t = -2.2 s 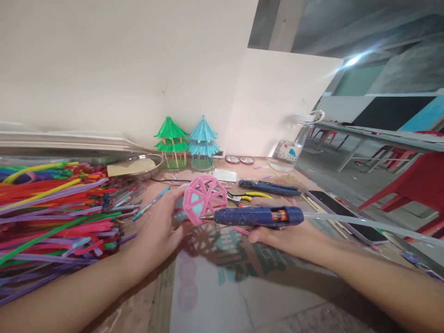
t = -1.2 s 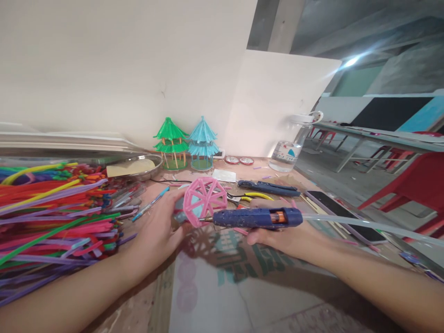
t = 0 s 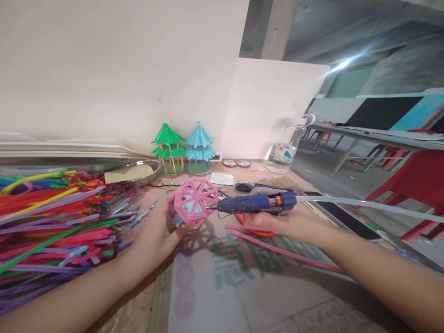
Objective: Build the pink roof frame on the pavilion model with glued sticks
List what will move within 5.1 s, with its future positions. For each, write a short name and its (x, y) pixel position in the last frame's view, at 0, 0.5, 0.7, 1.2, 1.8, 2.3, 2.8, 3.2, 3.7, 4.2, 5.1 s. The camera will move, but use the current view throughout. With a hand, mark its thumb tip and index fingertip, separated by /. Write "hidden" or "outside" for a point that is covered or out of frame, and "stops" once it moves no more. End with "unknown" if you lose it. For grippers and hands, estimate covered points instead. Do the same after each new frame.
blue hot glue gun: (257, 203) (256, 206) (256, 205) (256, 207) (256, 207) (255, 205) (255, 204) (254, 204) (253, 204) (247, 164) (236, 166)
right hand: (242, 220)/(249, 225) (242, 223)/(248, 220) (243, 221)/(249, 219) (243, 224)/(256, 222) (243, 223)/(253, 219) (242, 222)/(244, 217) (239, 220)/(238, 212) (240, 222)/(240, 215) (241, 221)/(247, 222) (239, 172)/(238, 183) (248, 180)/(249, 177)

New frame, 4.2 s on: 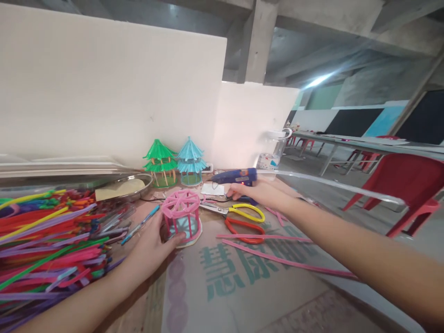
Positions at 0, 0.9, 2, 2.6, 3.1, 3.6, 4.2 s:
blue hot glue gun: (236, 177) (227, 177) stops
left hand: (185, 229)/(180, 206) (185, 227)/(182, 207) (185, 234)/(185, 210) (186, 235)/(186, 210) (186, 234)/(186, 209) (183, 235)/(182, 205) (174, 235)/(186, 227)
right hand: (228, 185)/(228, 195) (238, 191)/(239, 188) (208, 220)/(200, 223) (207, 224)/(197, 229) (205, 222)/(197, 228) stops

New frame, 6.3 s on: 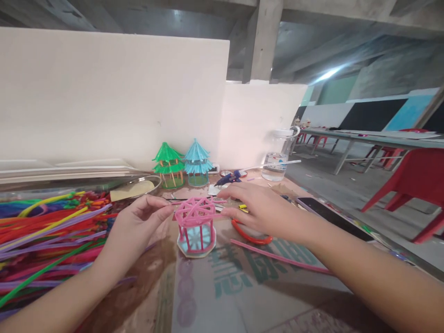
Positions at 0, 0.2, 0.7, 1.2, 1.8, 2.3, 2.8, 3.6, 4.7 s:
pink pavilion model: (196, 226) (196, 226) (196, 226) (197, 239) (199, 232) (203, 233) (200, 234) (203, 228) (204, 226)
pink pipe cleaner: (232, 210) (225, 211) (224, 216) (222, 232) (211, 225) (293, 226) (284, 221) hidden hidden
left hand: (175, 206)/(168, 212) (177, 202)/(170, 209) (185, 204)/(186, 203) (190, 218)/(193, 228) (192, 217)/(198, 214) (193, 217)/(199, 215) (194, 226)/(193, 237) (196, 230)/(198, 240) (180, 194)/(166, 214)
right hand: (220, 212)/(216, 199) (218, 220)/(211, 205) (214, 221)/(203, 205) (212, 233)/(204, 220) (222, 228)/(211, 224) (222, 228)/(206, 226) (220, 233)/(210, 235) (217, 242)/(203, 240) (223, 226)/(204, 216)

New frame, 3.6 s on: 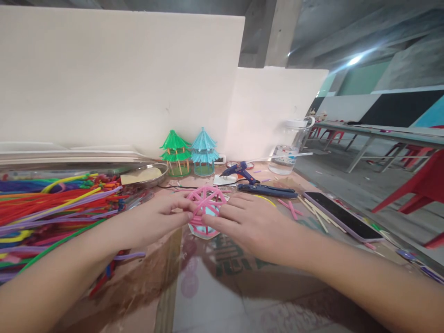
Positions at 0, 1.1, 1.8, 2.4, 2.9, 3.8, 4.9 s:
left hand: (200, 213)/(202, 223) (185, 177)/(172, 197) (202, 194)/(218, 204) (204, 190)/(225, 208) (194, 179)/(220, 207) (203, 189)/(228, 220) (219, 205)/(222, 232)
right hand: (220, 225)/(206, 223) (226, 212)/(208, 201) (215, 212)/(219, 208) (227, 201)/(223, 212) (223, 199)/(220, 205) (233, 194)/(226, 205) (224, 204)/(215, 216)

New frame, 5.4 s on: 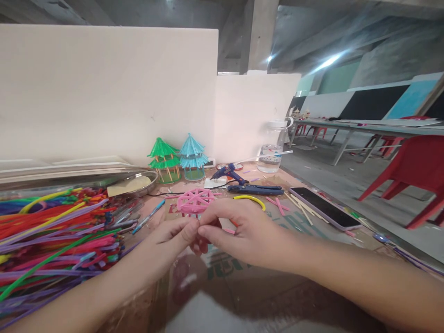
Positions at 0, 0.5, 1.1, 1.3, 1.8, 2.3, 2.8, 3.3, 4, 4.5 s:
pink pipe cleaner: hidden hidden (262, 223) (262, 223) (222, 209) (237, 206) (253, 203) (270, 199) (278, 205) hidden
left hand: (207, 223)/(203, 251) (200, 211)/(197, 229) (165, 186)/(163, 187) (167, 195)/(168, 197) (182, 202)/(184, 201) (187, 208)/(192, 205) (187, 209)/(193, 208) (181, 207)/(183, 207) (185, 212)/(180, 184) unknown
right hand: (198, 228)/(199, 244) (207, 226)/(195, 233) (231, 177)/(220, 181) (228, 175)/(224, 180) (216, 215)/(210, 208) (217, 207)/(197, 210) (218, 207)/(197, 211) (218, 205)/(200, 209) (212, 208)/(200, 210) (233, 195)/(227, 193)

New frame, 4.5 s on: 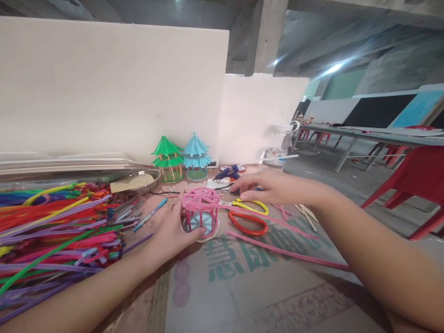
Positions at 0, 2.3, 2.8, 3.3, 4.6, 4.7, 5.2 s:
blue hot glue gun: (229, 173) (247, 201) stops
right hand: (238, 196)/(231, 195) (237, 220)/(248, 212) (236, 220)/(246, 210) (234, 221)/(245, 210) (237, 218)/(246, 210) stops

